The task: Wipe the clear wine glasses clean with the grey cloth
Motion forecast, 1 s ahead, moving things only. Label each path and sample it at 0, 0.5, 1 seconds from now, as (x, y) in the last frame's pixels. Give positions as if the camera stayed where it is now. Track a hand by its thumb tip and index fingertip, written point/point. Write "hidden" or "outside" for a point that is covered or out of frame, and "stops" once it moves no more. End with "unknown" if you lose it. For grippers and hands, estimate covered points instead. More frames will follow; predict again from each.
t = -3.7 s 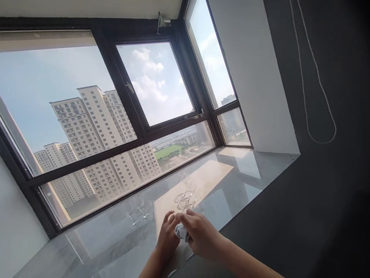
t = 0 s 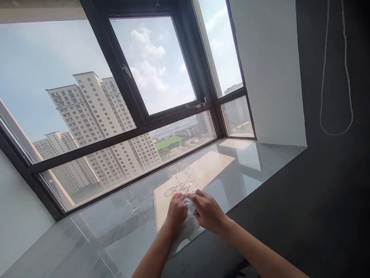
grey cloth: (194, 209) (202, 193) (200, 199)
clear wine glass: (186, 201) (187, 193) (189, 201)
right hand: (201, 208)/(187, 197) (205, 197)/(199, 181) (207, 199)/(196, 183)

